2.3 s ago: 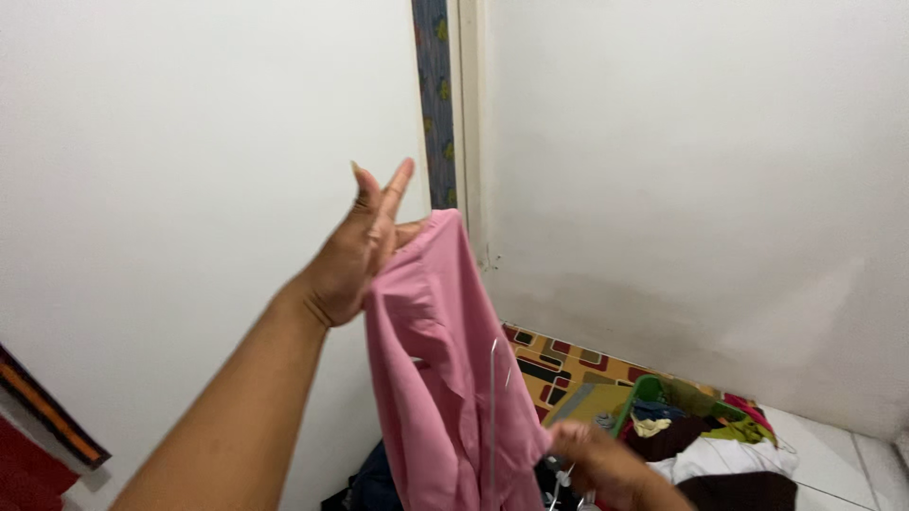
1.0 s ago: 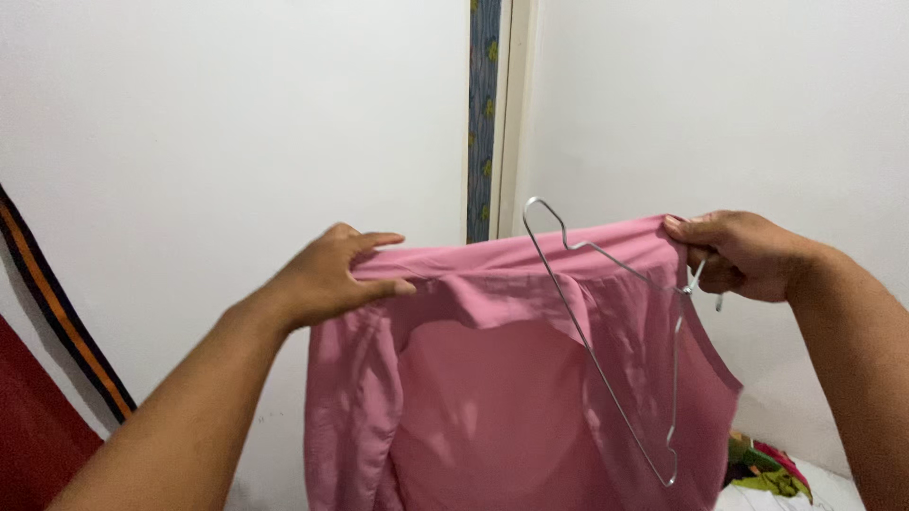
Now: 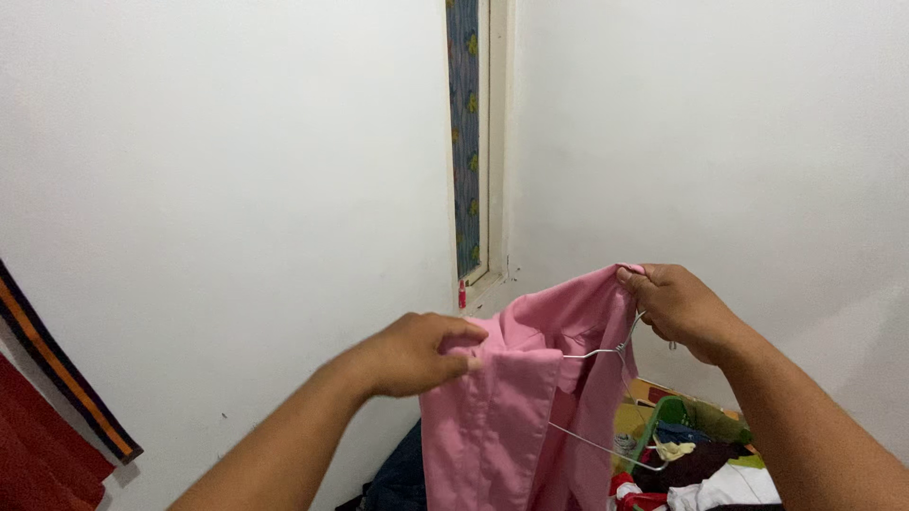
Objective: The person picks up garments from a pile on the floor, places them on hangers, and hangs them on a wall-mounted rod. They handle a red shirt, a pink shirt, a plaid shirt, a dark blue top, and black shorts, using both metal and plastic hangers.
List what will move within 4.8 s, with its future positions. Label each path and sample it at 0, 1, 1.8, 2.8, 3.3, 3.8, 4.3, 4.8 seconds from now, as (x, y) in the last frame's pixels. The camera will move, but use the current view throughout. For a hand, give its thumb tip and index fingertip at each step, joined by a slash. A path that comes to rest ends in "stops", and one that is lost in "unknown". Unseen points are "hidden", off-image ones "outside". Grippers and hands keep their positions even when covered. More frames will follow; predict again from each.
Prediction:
pink sleeveless shirt: (518, 412) (520, 422) (544, 408) (514, 411) (537, 416) (559, 426) (531, 402) (520, 408)
metal wire hanger: (589, 383) (562, 374) (564, 289) (541, 292) (552, 305) (569, 324) (540, 279) (512, 288)
left hand: (473, 361)/(483, 336) (431, 328)/(445, 332) (444, 290)/(450, 284) (434, 306)/(441, 299) (499, 314)/(491, 305) (572, 287)/(567, 291) (553, 230)/(549, 246) (520, 246)/(521, 262)
right hand: (621, 268)/(619, 302) (630, 295)/(628, 322) (668, 288)/(659, 294) (648, 231)/(648, 239) (578, 195)/(572, 233) (577, 211)/(571, 242) (623, 321)/(622, 344) (633, 320)/(631, 336)

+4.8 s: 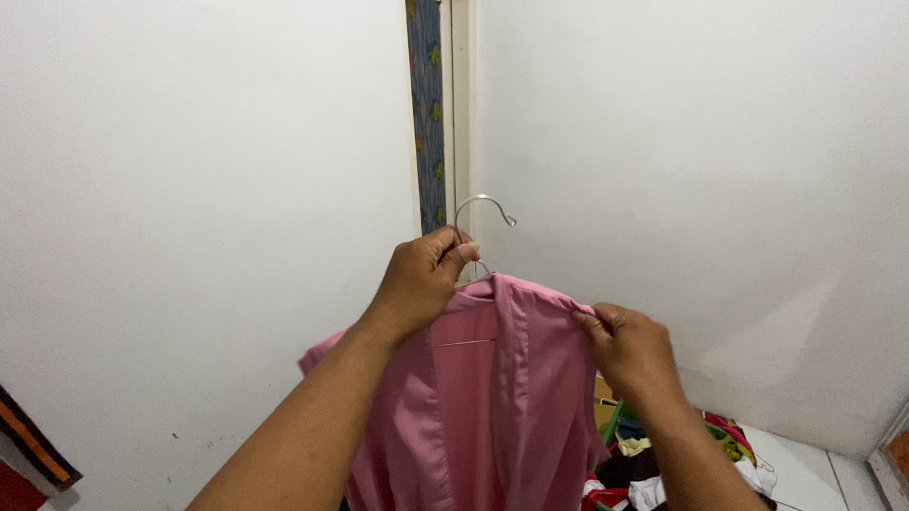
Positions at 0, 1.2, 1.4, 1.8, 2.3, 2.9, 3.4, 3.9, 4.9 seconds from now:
pink sleeveless shirt: (476, 405) (497, 425) (494, 430) (489, 428) (482, 416) (473, 402) (464, 398) (455, 367) outside
metal wire hanger: (464, 287) (490, 335) (498, 347) (488, 359) (475, 321) (461, 290) (433, 285) (432, 244) outside
left hand: (471, 246)/(473, 261) (495, 292)/(496, 306) (511, 304)/(505, 316) (508, 311)/(504, 325) (488, 288)/(487, 303) (477, 259)/(474, 274) (445, 238)/(443, 251) (315, 307)/(302, 337) outside
right hand: (580, 315)/(580, 331) (507, 306)/(505, 322) (504, 332)/(517, 333) (504, 314)/(496, 323) (541, 314)/(534, 299) (540, 330)/(547, 321) (552, 302)/(546, 299) (542, 239)/(532, 242) outside

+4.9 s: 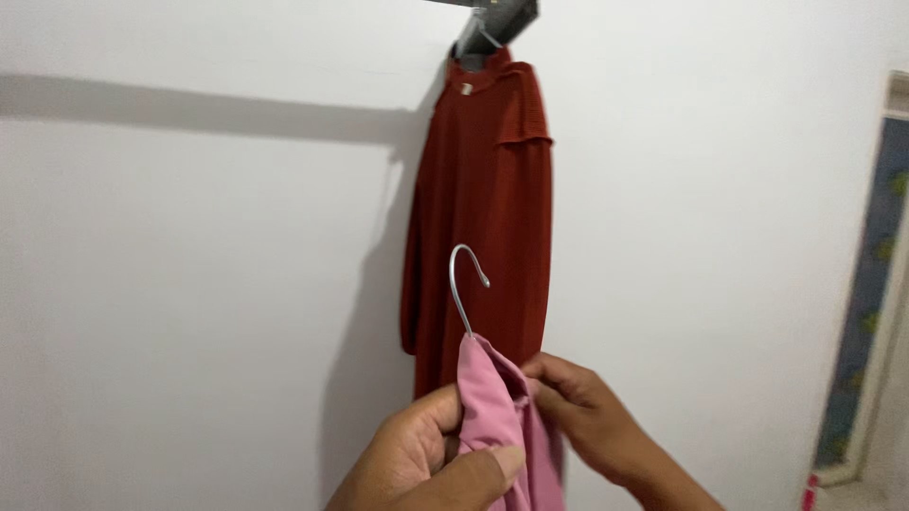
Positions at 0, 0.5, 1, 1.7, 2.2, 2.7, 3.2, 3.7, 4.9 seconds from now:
pink sleeveless shirt: (500, 426) (433, 365) (408, 244) (444, 219) (436, 222) (403, 225) (403, 225) hidden hidden
metal wire hanger: (470, 329) (355, 236) (352, 40) (430, 9) (403, 8) (383, 29) hidden hidden hidden
left hand: (503, 453)/(526, 404) (388, 293)/(391, 304) (385, 122)/(400, 145) (368, 179)/(383, 197) (392, 207)/(394, 203) (452, 305)/(419, 264) (533, 352)/(573, 340) (659, 501)/(678, 486) outside
right hand: (528, 379)/(517, 400) (472, 409)/(464, 381) (431, 166)/(453, 185) (489, 60)/(498, 75) (463, 45)/(484, 63) (474, 80)/(488, 47) (696, 335)/(674, 319) outside outside

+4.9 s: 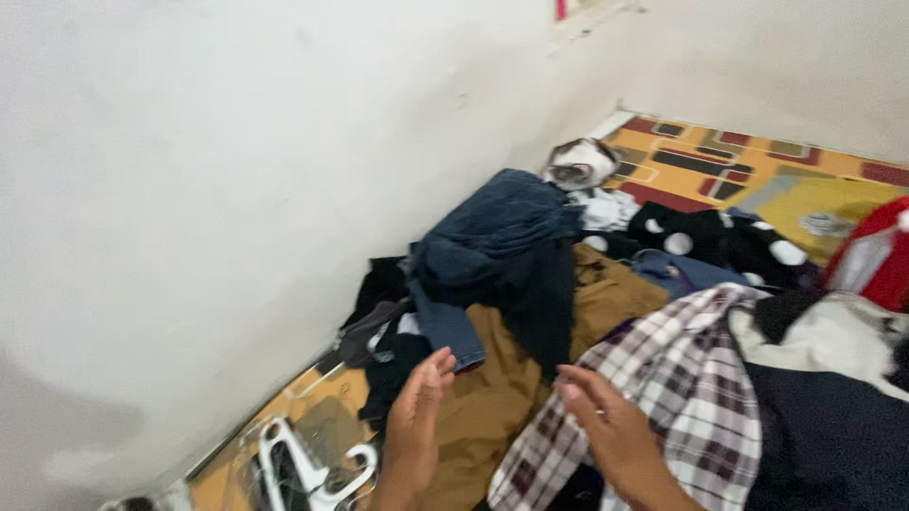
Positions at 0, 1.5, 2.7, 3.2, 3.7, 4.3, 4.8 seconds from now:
metal wire hanger: hidden (272, 451) (821, 359) (877, 350) (893, 368) (863, 341) (853, 334)
plaid shirt with black collar: (724, 412) (724, 412) (724, 412) (724, 412) (682, 398) (707, 389) (729, 390)
left hand: (430, 371)/(448, 352) (144, 425)/(172, 412) (644, 248)/(682, 256) (730, 301)/(703, 269) (682, 303)/(688, 284) (796, 295)/(793, 285) (849, 325)/(834, 282)
right hand: (571, 390)/(565, 372) (328, 377)/(321, 384) (890, 458)/(815, 399) outside/(899, 396) outside outside/(889, 423) outside/(853, 386)

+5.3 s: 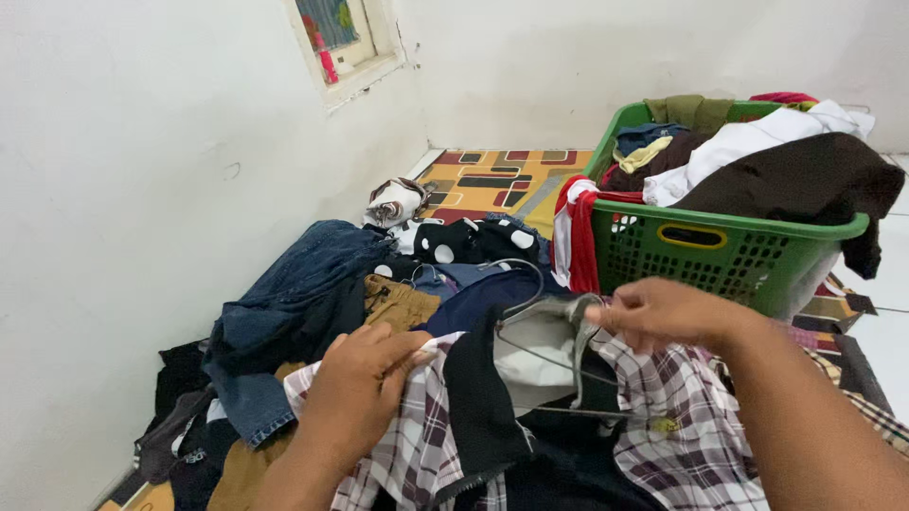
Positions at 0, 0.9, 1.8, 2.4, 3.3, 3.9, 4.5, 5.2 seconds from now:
metal wire hanger: (523, 355) (469, 296) (459, 269) (459, 272) (368, 142) (319, 76) outside outside
plaid shirt with black collar: (540, 433) (550, 411) (539, 406) (557, 411) (502, 337) (476, 301) (510, 250) (341, 76)
left hand: (423, 356)/(424, 341) (388, 353)/(395, 326) (398, 344)/(391, 313) (455, 328)/(420, 304) outside/(361, 44) outside (250, 159)/(251, 191) outside
right hand: (590, 307)/(607, 336) (644, 283)/(650, 307) (528, 315)/(537, 299) (542, 308)/(548, 281) (514, 314)/(580, 280) (561, 236)/(576, 235) (598, 21)/(615, 25) outside

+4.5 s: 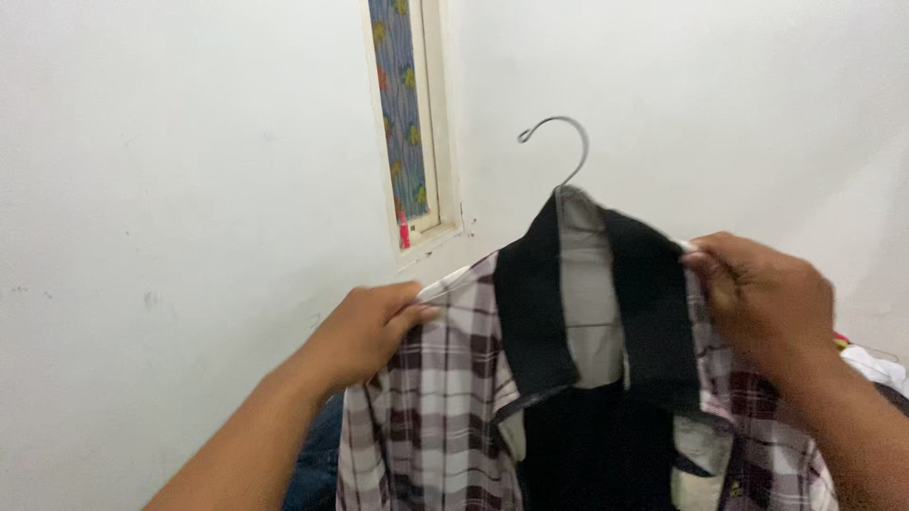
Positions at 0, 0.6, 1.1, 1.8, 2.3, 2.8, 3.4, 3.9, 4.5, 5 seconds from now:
metal wire hanger: (571, 220) outside outside hidden hidden hidden hidden hidden hidden hidden
plaid shirt with black collar: (582, 383) (465, 182) outside hidden hidden hidden hidden hidden hidden hidden
left hand: (436, 309)/(421, 325) (210, 116)/(203, 155) outside unknown
right hand: (690, 253)/(699, 253) (625, 107)/(630, 106) unknown

